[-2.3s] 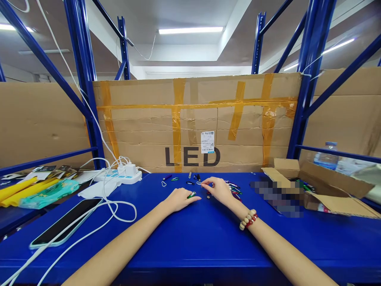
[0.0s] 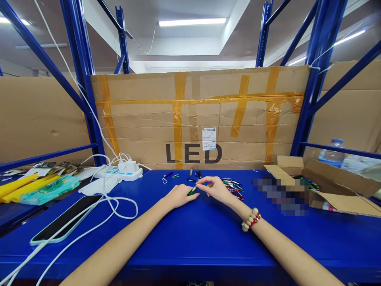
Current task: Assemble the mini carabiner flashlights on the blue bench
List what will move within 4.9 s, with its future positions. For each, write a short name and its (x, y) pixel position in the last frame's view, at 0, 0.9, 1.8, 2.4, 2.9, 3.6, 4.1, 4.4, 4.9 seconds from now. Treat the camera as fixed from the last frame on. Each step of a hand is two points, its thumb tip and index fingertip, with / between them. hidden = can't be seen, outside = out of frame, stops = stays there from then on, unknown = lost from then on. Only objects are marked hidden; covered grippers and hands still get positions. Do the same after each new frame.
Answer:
left hand: (198, 194)/(189, 199) (198, 189)/(197, 192) (198, 194)/(201, 194) (194, 191)/(200, 187) (194, 188)/(199, 187) (195, 188)/(199, 186) (196, 189)/(199, 187) stops
right hand: (196, 186)/(196, 186) (197, 186)/(197, 187) (199, 190)/(202, 193) (195, 186)/(201, 190) (196, 183)/(199, 189) stops

